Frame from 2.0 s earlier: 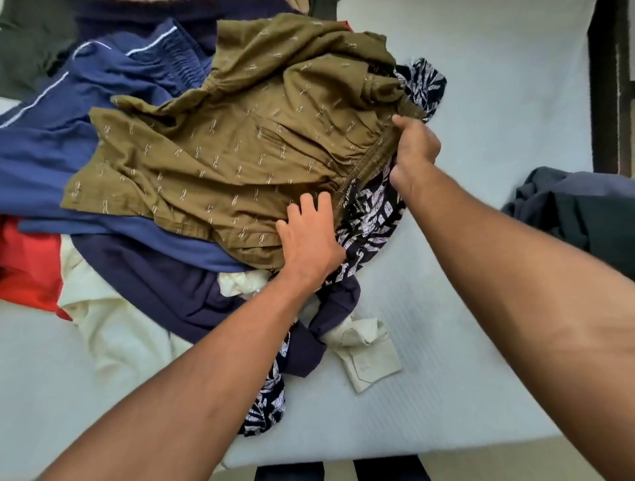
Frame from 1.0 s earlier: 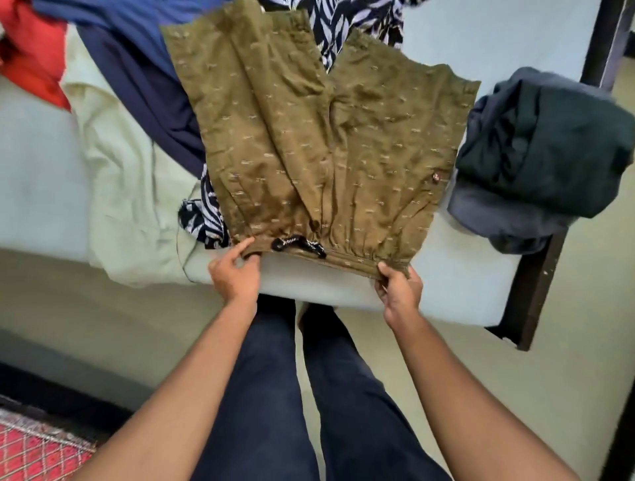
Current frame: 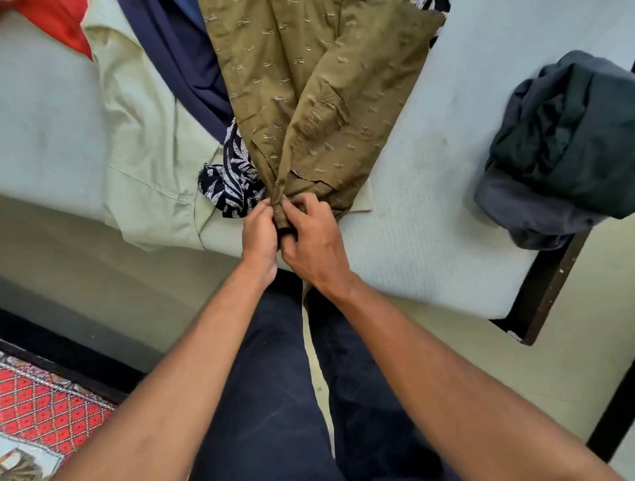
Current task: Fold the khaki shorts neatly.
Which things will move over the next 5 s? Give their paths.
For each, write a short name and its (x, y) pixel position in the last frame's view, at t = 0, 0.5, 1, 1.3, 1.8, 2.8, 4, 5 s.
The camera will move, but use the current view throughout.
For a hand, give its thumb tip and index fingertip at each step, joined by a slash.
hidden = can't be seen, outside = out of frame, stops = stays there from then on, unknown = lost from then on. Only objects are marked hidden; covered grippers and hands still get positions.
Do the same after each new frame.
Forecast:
khaki shorts: (322, 99) (321, 91) (413, 108) outside outside outside (462, 102) (410, 177)
left hand: (279, 207)/(290, 198) (305, 172)/(281, 157) (379, 90)/(417, 45) unknown
right hand: (290, 228)/(284, 200) (331, 248)/(356, 196) (407, 208)/(431, 177) outside unknown

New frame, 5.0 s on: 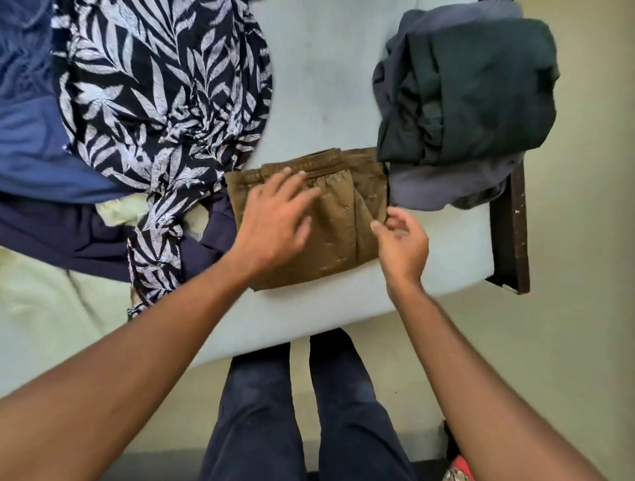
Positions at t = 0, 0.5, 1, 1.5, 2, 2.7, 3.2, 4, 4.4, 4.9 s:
khaki shorts: (317, 218) (319, 211) (310, 211) (313, 217) (307, 220) outside outside outside stops
black and white leaf-patterned shorts: (164, 109) (164, 109) (164, 109) (164, 109) (164, 109) (164, 109) (164, 109) (164, 109) (177, 91) (180, 89)
left hand: (306, 219)/(313, 188) (328, 245)/(324, 205) (290, 278)/(304, 239) (278, 267)/(248, 264) (262, 265)/(237, 268) outside (383, 14)/(344, 9) (373, 8)/(368, 0) (168, 163)/(154, 142) (166, 148)/(155, 160)
right hand: (372, 225)/(388, 210) (364, 248)/(393, 232) (347, 246)/(365, 229) (360, 253)/(370, 240) (339, 254)/(359, 234) outside outside outside (227, 61)/(235, 58) (256, 156)/(258, 132)

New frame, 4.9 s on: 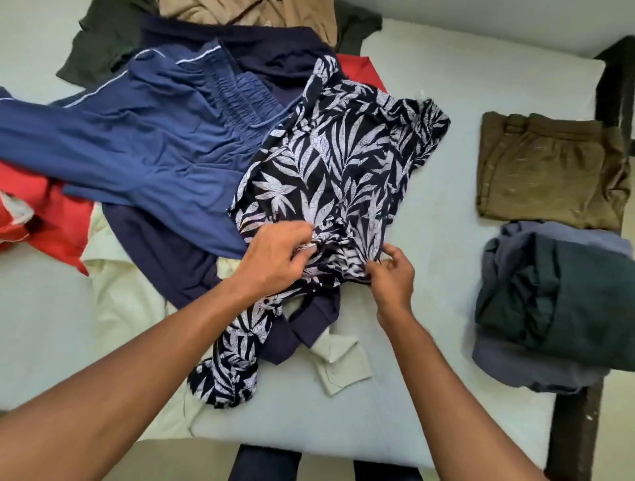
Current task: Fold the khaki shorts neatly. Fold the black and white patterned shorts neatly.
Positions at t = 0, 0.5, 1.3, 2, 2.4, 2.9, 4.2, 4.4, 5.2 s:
black and white leaf-patterned shorts: (322, 193) (347, 300) (329, 319) (321, 329) (326, 315) hidden hidden hidden (205, 275)
left hand: (313, 250)/(300, 256) (325, 308)/(326, 304) (287, 260)/(285, 251) (268, 257)/(309, 254) (241, 238)/(263, 217) unknown
right hand: (370, 275)/(378, 256) (337, 256)/(366, 237) (356, 250)/(343, 236) (344, 263)/(338, 255) (434, 230)/(427, 225) unknown

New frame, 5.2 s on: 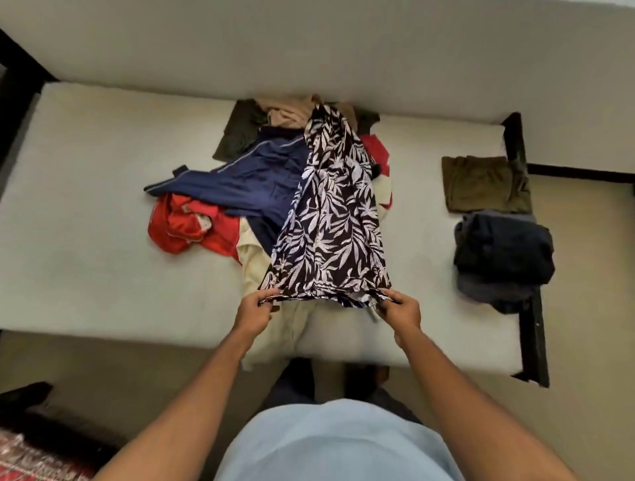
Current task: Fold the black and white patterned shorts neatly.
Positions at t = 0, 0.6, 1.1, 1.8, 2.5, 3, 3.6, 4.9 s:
black and white leaf-patterned shorts: (330, 223) (337, 203) (335, 198) (346, 188) (345, 206) (348, 215) (372, 217) (505, 145)
left hand: (268, 305)/(281, 292) (317, 288)/(313, 255) (336, 284)/(334, 248) (359, 244)/(358, 234) (322, 261)/(324, 255) (338, 291)/(355, 268) (360, 236)/(356, 226) unknown
right hand: (380, 310)/(375, 296) (347, 273)/(352, 243) (344, 273)/(334, 235) (364, 273)/(371, 263) (395, 284)/(380, 269) (401, 292)/(390, 282) (415, 244)/(418, 232) unknown

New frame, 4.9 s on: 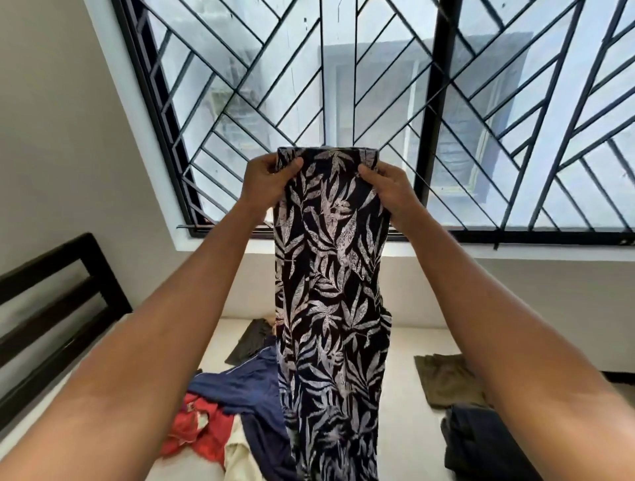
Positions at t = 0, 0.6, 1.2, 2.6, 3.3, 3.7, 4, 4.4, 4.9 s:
black and white leaf-patterned shorts: (332, 317) (332, 321) (326, 421) (327, 425) (323, 395) (322, 420) (324, 424) (323, 359) (323, 435)
left hand: (301, 162)/(300, 165) (304, 223)/(305, 224) (299, 371)/(304, 373) (287, 391)/(289, 390) (291, 383)/(299, 369) (285, 379)/(284, 377) (288, 385)/(294, 376) (293, 346)/(297, 335) (285, 424)/(294, 404)
right hand: (351, 168)/(350, 174) (358, 232)/(354, 234) (344, 382)/(342, 391) (374, 410)/(379, 396) (374, 397)/(367, 373) (380, 393)/(378, 379) (378, 392)/(368, 380) (377, 348)/(369, 335) (371, 443)/(368, 424)

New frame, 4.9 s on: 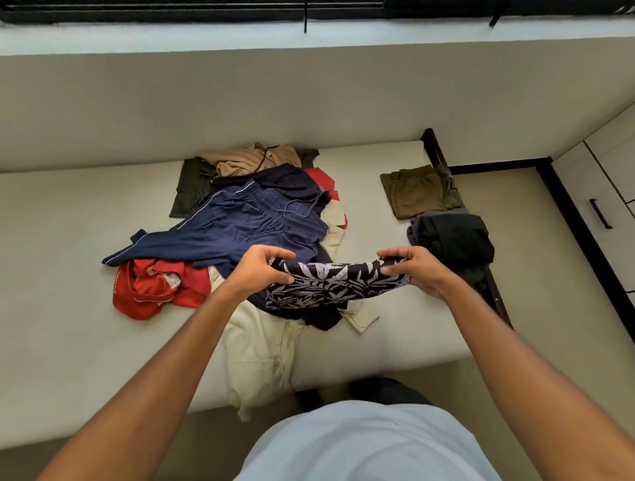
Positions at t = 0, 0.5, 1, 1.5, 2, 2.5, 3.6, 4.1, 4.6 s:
black and white leaf-patterned shorts: (335, 283) (339, 209) (376, 153) (387, 293) (376, 275) (366, 272) (365, 268) (366, 256) (391, 264)
left hand: (290, 282)/(295, 261) (294, 170)/(297, 164) (333, 155)/(336, 150) (358, 331)/(361, 330) (338, 268)/(337, 265) (333, 260)/(331, 254) (352, 298)/(354, 295) (358, 274)/(358, 274) (374, 259)/(370, 261)
right hand: (386, 279)/(378, 261) (402, 169)/(399, 154) (434, 145)/(426, 140) (445, 317)/(440, 320) (414, 263)/(410, 264) (400, 264)/(397, 260) (392, 295)/(386, 289) (394, 283)/(384, 277) (413, 264)/(405, 262)

